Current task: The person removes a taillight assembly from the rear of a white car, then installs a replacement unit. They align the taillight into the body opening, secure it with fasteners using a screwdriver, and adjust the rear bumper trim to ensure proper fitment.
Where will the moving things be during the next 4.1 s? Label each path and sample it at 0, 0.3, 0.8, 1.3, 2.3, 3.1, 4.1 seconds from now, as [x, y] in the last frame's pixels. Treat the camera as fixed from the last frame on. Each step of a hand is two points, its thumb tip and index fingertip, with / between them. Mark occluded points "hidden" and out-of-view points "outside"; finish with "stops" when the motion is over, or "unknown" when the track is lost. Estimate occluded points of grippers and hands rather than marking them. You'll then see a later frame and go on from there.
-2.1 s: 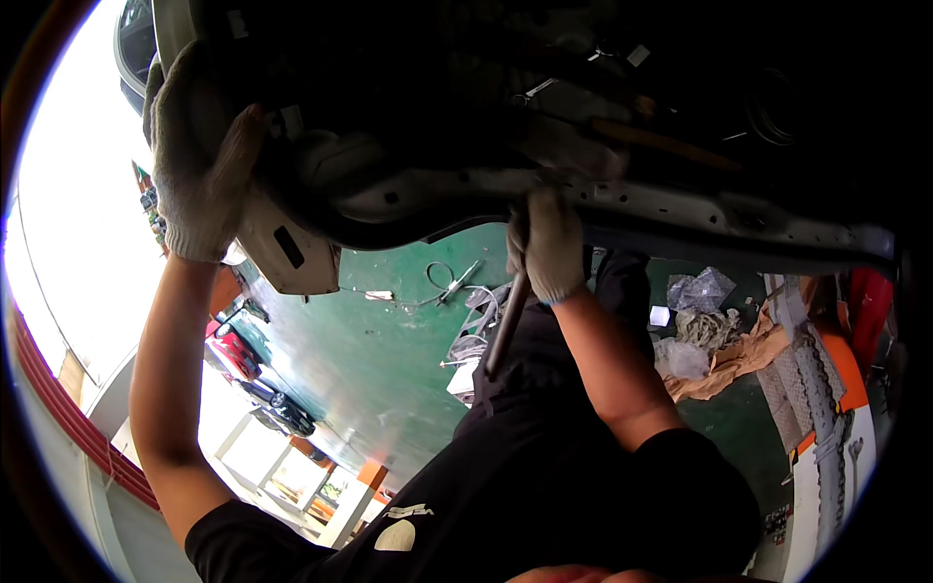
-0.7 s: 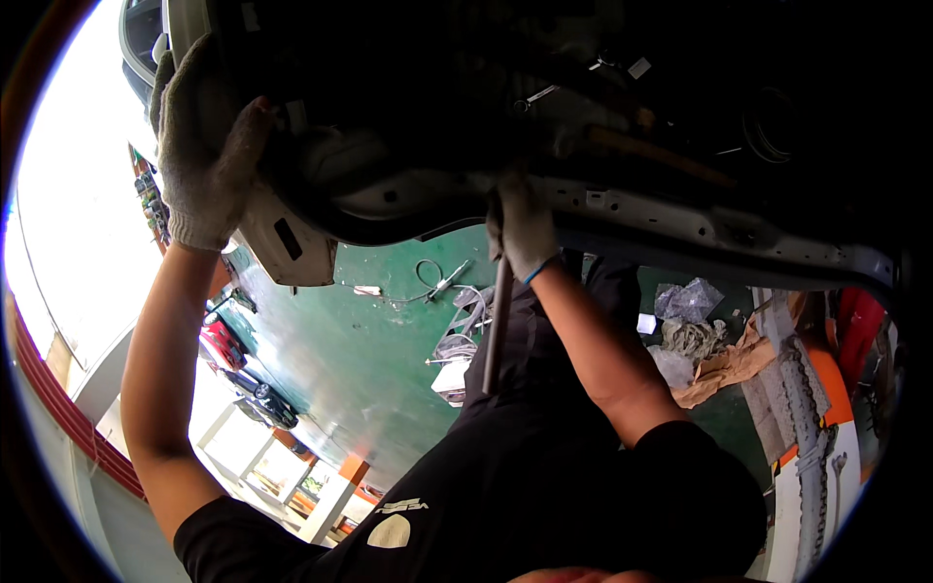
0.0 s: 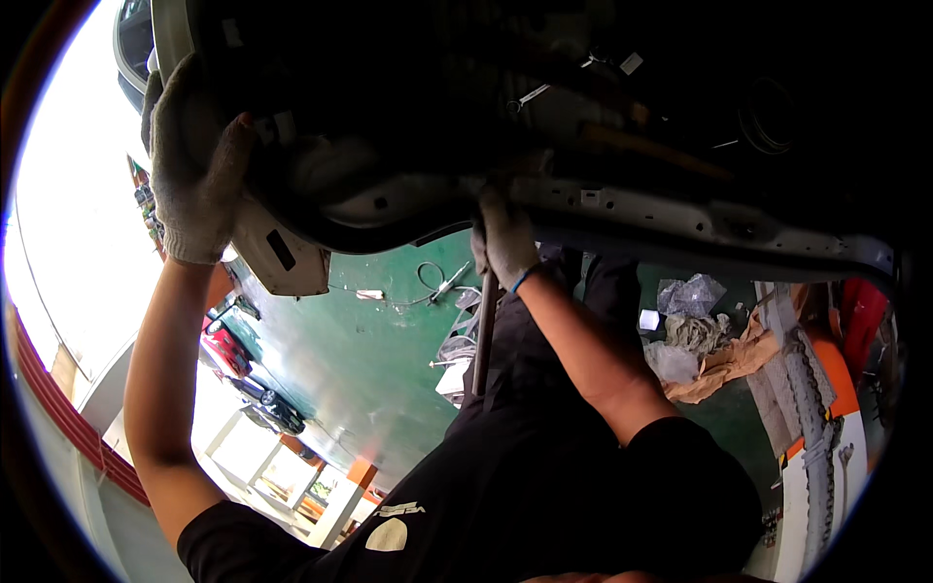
metal-handled hammer: [487, 309] [484, 302] [492, 307] [496, 297] [486, 310] [520, 295] hidden
right hand: [498, 190]/[489, 227] [495, 193]/[488, 223] [503, 185]/[495, 218] [523, 181]/[510, 211] [471, 209]/[479, 232] [497, 198]/[504, 222] [615, 73]/[626, 63]

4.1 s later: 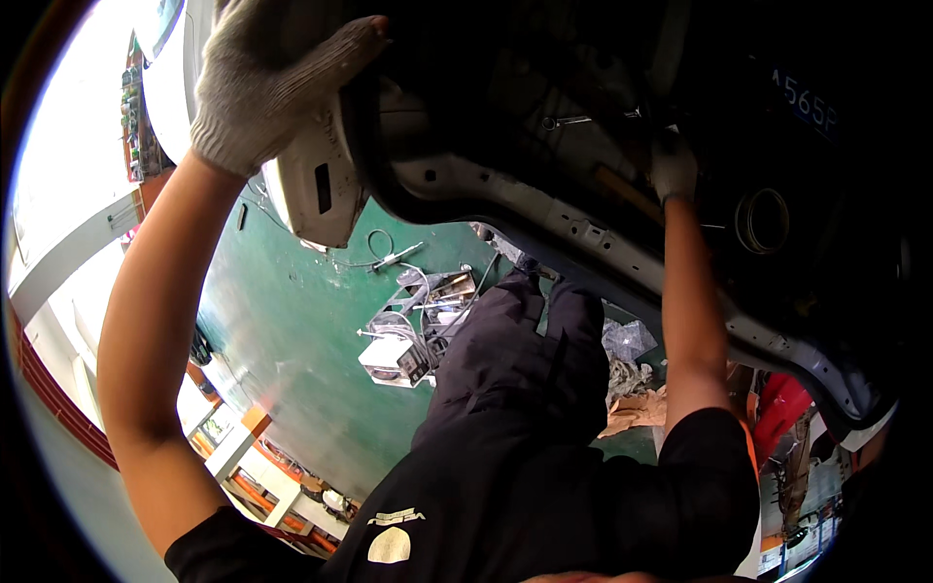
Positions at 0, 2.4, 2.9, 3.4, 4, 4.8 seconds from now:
white trunk lid: hidden hidden hidden [719, 524] [709, 421] [735, 259]
left hand: [371, 27]/outside [432, 135]/[427, 118] [436, 151]/[436, 132] [420, 158]/[425, 137] [428, 178]/[431, 164] [425, 177]/[425, 165]

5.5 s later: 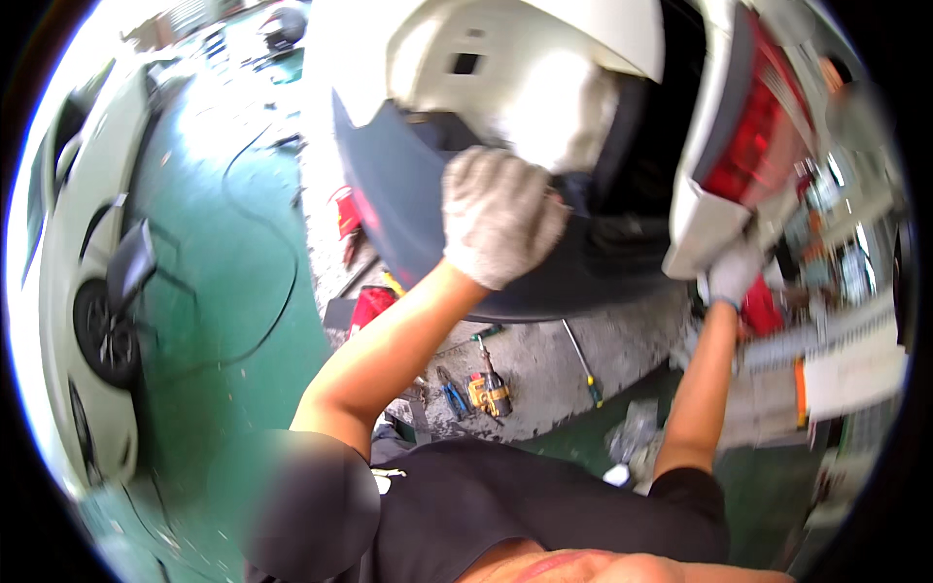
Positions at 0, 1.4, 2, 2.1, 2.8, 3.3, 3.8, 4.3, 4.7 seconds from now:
white trunk lid: [758, 153] hidden [682, 143] [691, 141] [736, 71] [806, 115] [746, 142] [675, 176] [682, 191]
left hand: [554, 200]/[542, 183] [309, 50]/[304, 50] [362, 96]/[379, 85] [398, 135]/[380, 112] [219, 125]/[220, 118] [318, 78]/[319, 74] [391, 120]/[365, 90] [484, 190]/[491, 134] [534, 223]/[541, 169]

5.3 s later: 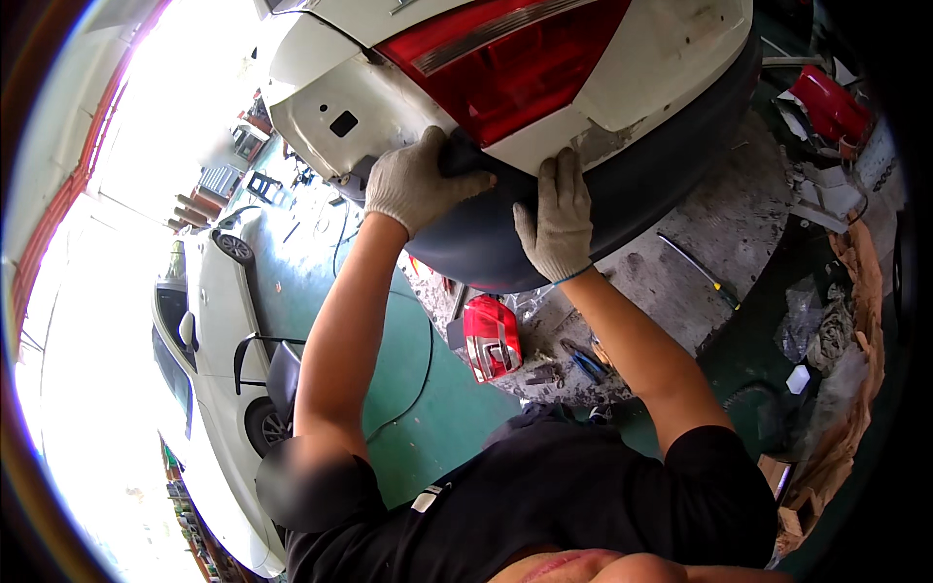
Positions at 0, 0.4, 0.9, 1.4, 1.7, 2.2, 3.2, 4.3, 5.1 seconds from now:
white trunk lid: [598, 58] [598, 58] [598, 58] [598, 58] [619, 25] [643, 29] [601, 20] [610, 39] [611, 4]
left hand: [488, 184]/[436, 150] [497, 184]/[445, 155] [500, 173]/[456, 155] [488, 164]/[451, 140] [467, 95]/[449, 94] [417, 86]/[416, 98] [423, 85]/[425, 104] [518, 133]/[427, 110] [466, 149]/[471, 99]
right hand: [520, 204]/[549, 155] [533, 214]/[557, 167] [572, 258]/[581, 217] [672, 460]/[677, 462] [683, 418]/[684, 421] [708, 364]/[704, 371] [685, 345]/[685, 354] [636, 291]/[636, 297] [587, 149]/[592, 179]

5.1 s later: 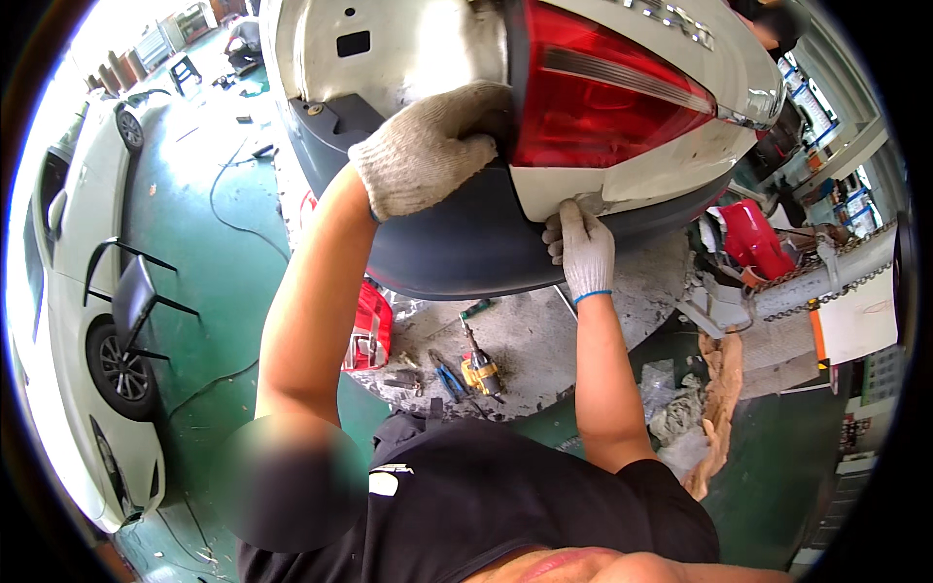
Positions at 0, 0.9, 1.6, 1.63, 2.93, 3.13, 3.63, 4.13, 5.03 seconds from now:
white trunk lid: [663, 95] [649, 81] [646, 94] stops
left hand: [485, 151]/[515, 103] [419, 335]/[418, 309] [371, 386]/[370, 388] [368, 390]/[367, 392] [371, 468]/[375, 471] [366, 454]/[369, 457] [357, 473]/[359, 477] [364, 452]/[368, 456] [354, 346]/[356, 356]
right hand: [565, 199]/[550, 225] [578, 217]/[576, 229] [535, 338]/[539, 330] [525, 356]/[525, 352] [423, 395]/[423, 386] [420, 401]/[417, 384] [416, 394]/[415, 384] [420, 397]/[417, 385] [396, 329]/[402, 322]

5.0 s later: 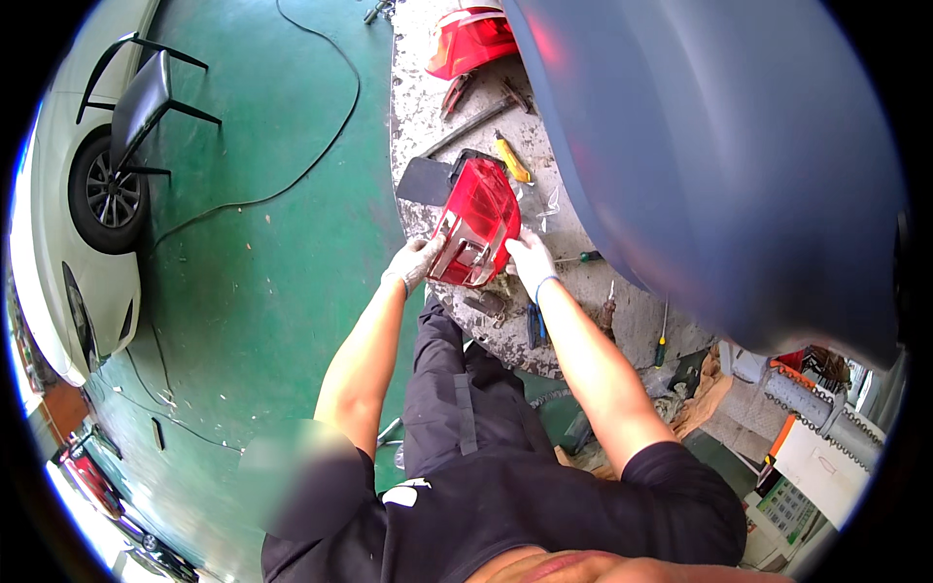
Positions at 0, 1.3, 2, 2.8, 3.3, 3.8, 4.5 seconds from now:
red taillight with amber section: [471, 41] [400, 140] [686, 557] hidden hidden hidden hidden
red taillight with chrome strips: [475, 223] [487, 258] stops
left hand: [442, 239]/[431, 244] [341, 196]/[345, 173] outside/[416, 470] unknown
right hand: [506, 241]/[510, 229] [562, 380]/[564, 369] [688, 509]/[755, 393] unknown

